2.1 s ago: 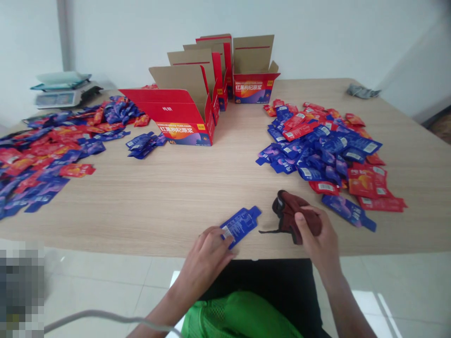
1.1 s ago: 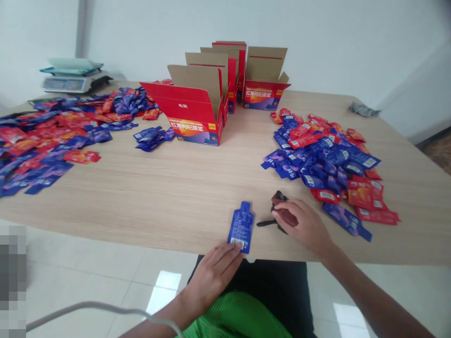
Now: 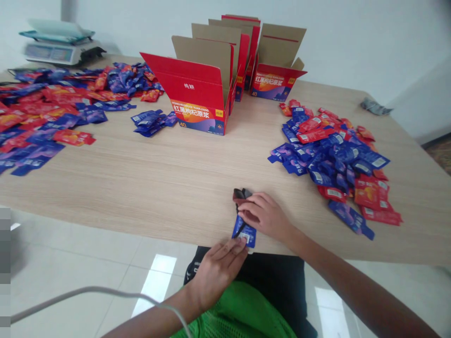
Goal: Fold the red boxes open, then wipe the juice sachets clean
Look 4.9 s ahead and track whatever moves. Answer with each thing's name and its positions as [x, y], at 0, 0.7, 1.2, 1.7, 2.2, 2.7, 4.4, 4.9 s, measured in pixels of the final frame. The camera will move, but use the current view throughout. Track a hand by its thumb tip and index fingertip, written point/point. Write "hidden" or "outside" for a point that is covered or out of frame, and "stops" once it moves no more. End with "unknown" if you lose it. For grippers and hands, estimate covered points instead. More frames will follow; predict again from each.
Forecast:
dark brown wiping tool with black strap: [245, 207] [246, 206] [237, 233] [261, 184] [248, 192] [238, 234] hidden hidden
blue juice sachet: [245, 231] [245, 230] [247, 216] [247, 224] [246, 225] [246, 215] [127, 114] [162, 118]
left hand: [239, 261]/[249, 251] [240, 262]/[249, 252] [241, 260]/[248, 255] [241, 260]/[250, 251] [240, 261]/[251, 250] [240, 260]/[246, 259] [127, 122]/[134, 117] [159, 128]/[167, 125]
right hand: [242, 215]/[239, 212] [245, 213]/[242, 210] [241, 240]/[237, 237] [256, 189]/[255, 182] [248, 197]/[244, 193] [239, 242]/[233, 239] unknown

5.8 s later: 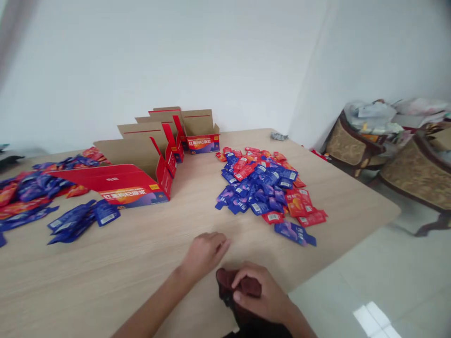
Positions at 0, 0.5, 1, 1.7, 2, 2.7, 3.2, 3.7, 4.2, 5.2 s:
dark brown wiping tool with black strap: [238, 286] [286, 319] [277, 291] [267, 258] [218, 291] [217, 280] [226, 248] [227, 231] [219, 272] [229, 235]
blue juice sachet: [294, 234] [297, 230] [254, 256] [232, 281] [230, 277] [228, 283] [228, 284] [229, 279] [225, 292] [229, 280]
left hand: [228, 243]/[224, 249] [309, 254]/[308, 237] [263, 295]/[270, 280] outside/[234, 334] outside/[233, 335] outside/[233, 334] outside/[232, 330] stops
right hand: [236, 296]/[235, 288] outside outside [264, 263]/[263, 253] [220, 297]/[215, 295] [220, 295]/[216, 295] [226, 260]/[223, 254] [230, 238]/[228, 235] [223, 282]/[218, 282] [232, 242]/[230, 240]

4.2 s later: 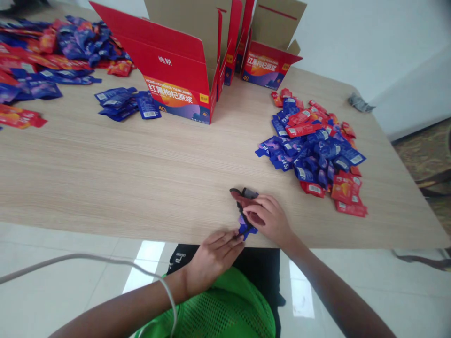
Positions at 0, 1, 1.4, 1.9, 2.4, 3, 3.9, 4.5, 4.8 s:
dark brown wiping tool with black strap: [247, 206] [266, 182] [304, 212] [309, 218] [311, 219] [309, 218] [228, 214] [225, 224] [252, 172]
blue juice sachet: [247, 221] [254, 215] [256, 215] [252, 221] [241, 220] [244, 210] [235, 216] [235, 210] [236, 215]
left hand: [237, 253]/[246, 246] [236, 254]/[246, 246] [239, 260]/[254, 248] [242, 249]/[255, 241] [232, 205]/[233, 201] [254, 236]/[262, 218] [228, 253]/[238, 245] stops
right hand: [247, 214]/[244, 212] [267, 190]/[265, 187] [302, 218]/[305, 214] [308, 221]/[309, 218] [310, 223]/[312, 221] [308, 222]/[310, 220] [231, 219]/[229, 216] [229, 229]/[227, 227] [250, 181]/[248, 177]

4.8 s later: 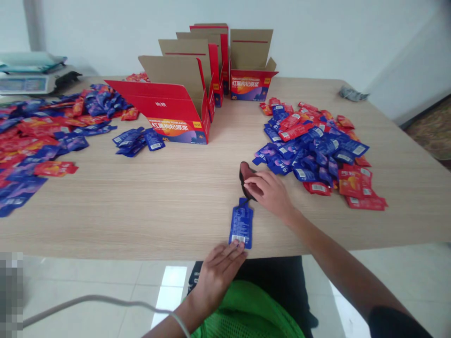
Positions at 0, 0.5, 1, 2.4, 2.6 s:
dark brown wiping tool with black strap: [249, 181] [239, 200] [233, 233] [230, 240] [233, 223]
left hand: [237, 264]/[248, 255] [237, 263]/[248, 255] [238, 263]/[246, 259] [238, 262]/[244, 263] [239, 263]/[247, 258]
right hand: [249, 190]/[246, 186] [244, 208]/[241, 206] [237, 240]/[234, 239] [238, 243]/[233, 241] [238, 230]/[235, 229]

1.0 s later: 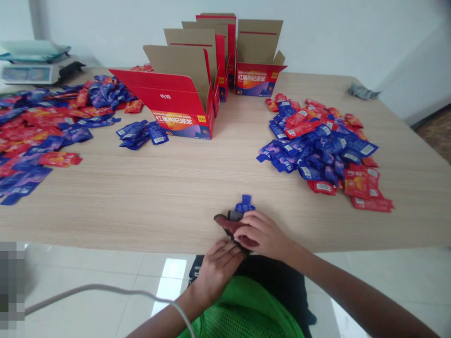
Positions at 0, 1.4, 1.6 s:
dark brown wiping tool with black strap: [235, 229] [232, 235] [236, 219]
right hand: [240, 236]/[236, 235] [240, 238]/[236, 237] [241, 226]/[237, 225]

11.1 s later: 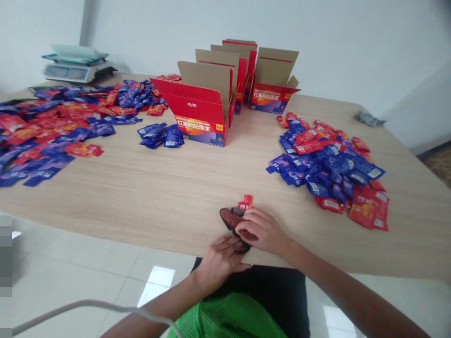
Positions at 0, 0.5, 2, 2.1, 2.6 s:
dark brown wiping tool with black strap: [236, 225] [251, 175] [304, 226] stops
left hand: [252, 268]/[249, 249] [251, 268]/[252, 247] [257, 222]/[247, 203] [250, 221]/[248, 203] [244, 217]/[246, 207]
right hand: [242, 230]/[238, 231] [251, 183]/[247, 180] [305, 230]/[306, 226] stops

